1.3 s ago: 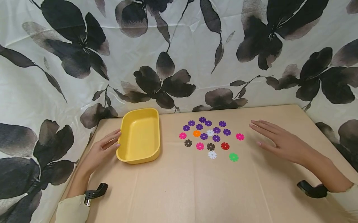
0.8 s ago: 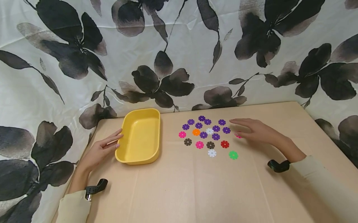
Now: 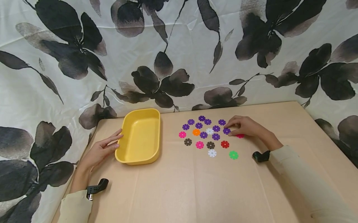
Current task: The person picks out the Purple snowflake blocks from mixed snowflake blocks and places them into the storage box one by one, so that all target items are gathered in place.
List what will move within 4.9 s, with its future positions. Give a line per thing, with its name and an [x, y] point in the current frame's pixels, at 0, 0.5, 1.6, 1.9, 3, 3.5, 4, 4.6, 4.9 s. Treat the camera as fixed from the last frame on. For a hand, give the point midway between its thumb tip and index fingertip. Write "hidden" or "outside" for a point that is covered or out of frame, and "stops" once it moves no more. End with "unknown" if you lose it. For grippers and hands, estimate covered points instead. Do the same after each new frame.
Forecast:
purple snowflake block: [227, 131] [231, 127] [220, 129] [215, 128] [193, 131] [179, 130] [160, 130] [143, 131] [137, 132]
right hand: [227, 132] [230, 129] [221, 129] [215, 129] [193, 131] [179, 130] [160, 131] [141, 132] [136, 133]

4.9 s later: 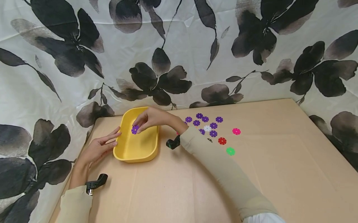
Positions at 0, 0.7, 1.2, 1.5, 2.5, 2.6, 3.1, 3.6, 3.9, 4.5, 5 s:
purple snowflake block: [135, 129] [130, 128] [129, 131] [137, 138] stops
right hand: [134, 131] [129, 128] [128, 130] [129, 132] [168, 123] [176, 122] [201, 118] [216, 119] [220, 118] stops

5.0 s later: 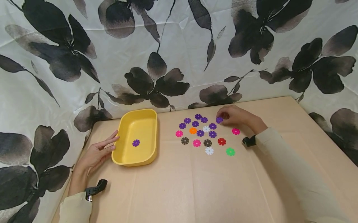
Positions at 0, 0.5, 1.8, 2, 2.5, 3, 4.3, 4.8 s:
purple snowflake block: [220, 120] [219, 120] [220, 122] [219, 122] [214, 123] [208, 122] [190, 126] [180, 127]
right hand: [219, 122] [219, 122] [220, 123] [218, 124] [213, 124] [207, 123] [189, 128] [178, 128]

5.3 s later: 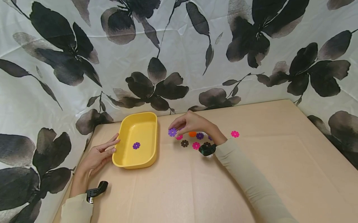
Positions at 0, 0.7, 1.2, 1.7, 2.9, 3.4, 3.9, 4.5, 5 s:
purple snowflake block: [172, 132] [162, 136] [154, 139] [148, 141] [135, 145] [133, 149] [131, 151] [133, 152] [141, 156]
right hand: [171, 133] [161, 138] [153, 141] [146, 143] [133, 147] [130, 151] [129, 152] [130, 153] [134, 148]

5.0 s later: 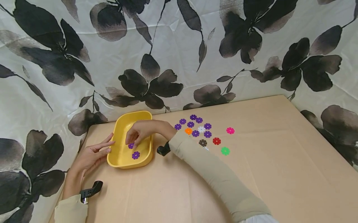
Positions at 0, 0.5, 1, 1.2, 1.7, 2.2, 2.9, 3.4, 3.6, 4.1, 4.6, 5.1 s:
right hand: [129, 147] [156, 140] [174, 136] [179, 133] [190, 129] [201, 128] [207, 127] [208, 128] [208, 128] [208, 129] [209, 130] [211, 128]

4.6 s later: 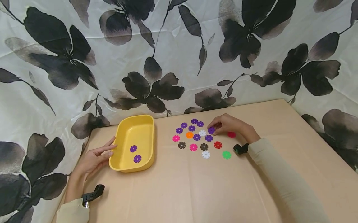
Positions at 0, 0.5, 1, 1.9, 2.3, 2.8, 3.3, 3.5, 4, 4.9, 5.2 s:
purple snowflake block: [211, 130] [212, 128] [213, 129] [210, 132] [208, 133] [205, 133] [202, 134] [200, 134] [191, 134] [179, 134] [176, 136]
right hand: [210, 132] [212, 131] [213, 131] [209, 134] [208, 135] [205, 135] [201, 136] [199, 136] [190, 136] [178, 137] [175, 138]

